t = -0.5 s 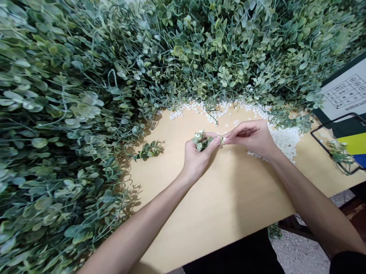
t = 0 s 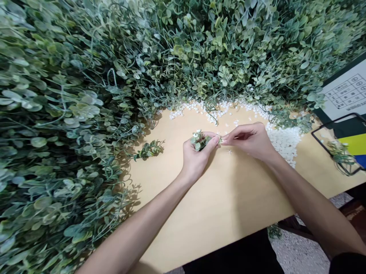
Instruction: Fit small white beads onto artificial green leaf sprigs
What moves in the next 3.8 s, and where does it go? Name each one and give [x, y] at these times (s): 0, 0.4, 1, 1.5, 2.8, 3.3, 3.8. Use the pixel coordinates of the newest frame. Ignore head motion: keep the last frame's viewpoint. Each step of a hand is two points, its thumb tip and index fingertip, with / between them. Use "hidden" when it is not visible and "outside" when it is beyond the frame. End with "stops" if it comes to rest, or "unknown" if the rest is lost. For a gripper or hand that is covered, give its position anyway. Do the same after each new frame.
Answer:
green leaf sprig: [149, 150] [149, 150] [149, 150] [149, 150] [149, 150] [149, 150] [173, 139]
left hand: [219, 138]/[217, 139] [219, 137]/[217, 138] [219, 137]/[217, 139] [219, 137]/[218, 139] [224, 143]/[221, 130] unknown

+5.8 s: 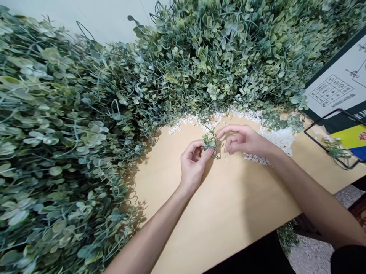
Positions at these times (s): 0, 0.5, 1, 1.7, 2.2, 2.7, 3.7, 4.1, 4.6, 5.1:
green leaf sprig: [211, 143] [210, 142] [220, 146] [216, 151] [218, 152] [219, 153] [218, 157] [216, 158] [216, 160] [217, 161]
small white bead: hidden hidden hidden hidden hidden hidden [223, 139] [222, 144] stops
left hand: [213, 151]/[207, 147] [209, 146]/[203, 144] [217, 153]/[212, 149] [222, 157]/[216, 155] [223, 157]/[216, 156] [222, 160]/[214, 157] [217, 152]/[211, 144] [215, 149]/[214, 146] [216, 150]/[217, 150] [216, 149]/[216, 149]
right hand: [227, 152]/[219, 140] [228, 147]/[226, 140] [231, 136]/[233, 128] [220, 150]/[219, 140] [222, 154]/[222, 143] [225, 154]/[226, 142] [226, 144]/[224, 131] [224, 151]/[222, 135] [223, 155]/[221, 137] [223, 152]/[222, 138]

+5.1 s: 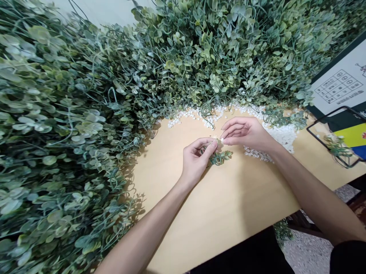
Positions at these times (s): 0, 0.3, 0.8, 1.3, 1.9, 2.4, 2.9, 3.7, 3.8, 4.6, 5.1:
green leaf sprig: [218, 155] [218, 156] [218, 155] [218, 154] [217, 156] [219, 158] [212, 148] [214, 147] [215, 145] [215, 147] [215, 148]
small white bead: [222, 140] [221, 140] [220, 139] [219, 139] [218, 141] [219, 143] hidden hidden hidden [201, 139] [201, 139]
small white bead: hidden hidden hidden hidden hidden hidden hidden hidden [238, 118] [223, 133] [224, 135]
left hand: [217, 143]/[217, 144] [218, 143]/[218, 144] [217, 143]/[217, 142] [216, 143]/[218, 144] [216, 143]/[218, 146] [219, 144]/[220, 149] [216, 142]/[207, 133] [222, 148]/[214, 149] [222, 148]/[213, 150] [216, 143]/[213, 144] [219, 146]/[212, 140]
right hand: [225, 146]/[223, 132] [223, 144]/[222, 133] [222, 144]/[222, 134] [220, 145]/[222, 131] [219, 147]/[222, 136] [219, 151]/[223, 141] [249, 116]/[245, 112] [241, 117]/[240, 115] [237, 121]/[238, 116] [224, 135]/[225, 127] [225, 137]/[225, 128]

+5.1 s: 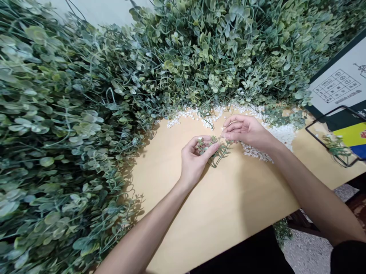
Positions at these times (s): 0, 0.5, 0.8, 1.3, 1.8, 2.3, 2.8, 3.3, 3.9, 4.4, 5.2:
green leaf sprig: [214, 148] [216, 149] [216, 150] [213, 151] [213, 152] [213, 152] [211, 152] [210, 153] [205, 145] [204, 145] [201, 148]
small white bead: [223, 135] [224, 134] [223, 134] [221, 139] [221, 138] [221, 139] [219, 140] [214, 142] hidden hidden hidden
right hand: [224, 137]/[224, 128] [225, 134]/[227, 126] [225, 135]/[225, 126] [223, 143]/[222, 131] [224, 141]/[223, 131] [223, 142]/[223, 131] [221, 145]/[222, 134] [214, 146]/[218, 138] [239, 112]/[241, 110] [249, 116]/[241, 117] [224, 133]/[224, 127]

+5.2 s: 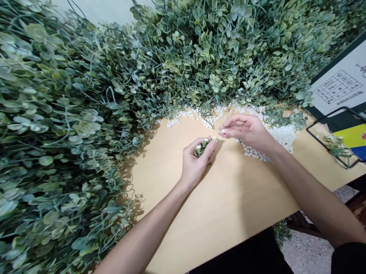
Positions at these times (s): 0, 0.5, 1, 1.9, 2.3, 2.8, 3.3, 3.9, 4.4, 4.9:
small white bead: [223, 132] [221, 134] [221, 138] [218, 141] stops
left hand: [216, 142]/[214, 146] [214, 142]/[214, 145] [214, 141]/[212, 149] [213, 141]/[210, 153] [214, 141]/[212, 152] stops
right hand: [224, 134]/[225, 128] [223, 136]/[222, 131] [223, 139]/[221, 132] [220, 143]/[220, 134] [219, 146]/[219, 136] [220, 143]/[219, 136] [220, 144]/[220, 137] [221, 147]/[221, 136] [220, 148]/[221, 137] [221, 150]/[222, 140]

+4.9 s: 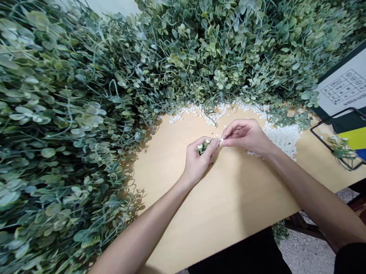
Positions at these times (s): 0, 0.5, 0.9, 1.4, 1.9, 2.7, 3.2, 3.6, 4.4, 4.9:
left hand: [219, 140]/[216, 149] [220, 142]/[219, 148] [220, 143]/[219, 149] [221, 145]/[220, 149] [220, 143]/[218, 149] [221, 144]/[219, 149] [222, 144]/[220, 149] [221, 145]/[220, 148] [223, 145]/[221, 149] [224, 147]/[223, 151]
right hand: [224, 148]/[226, 138] [223, 148]/[226, 139] [225, 152]/[227, 142] [227, 153]/[230, 143] [223, 151]/[229, 142] [224, 155]/[228, 145] [225, 152]/[229, 144] [225, 153]/[229, 144] [224, 152]/[230, 143] [225, 155]/[230, 146]

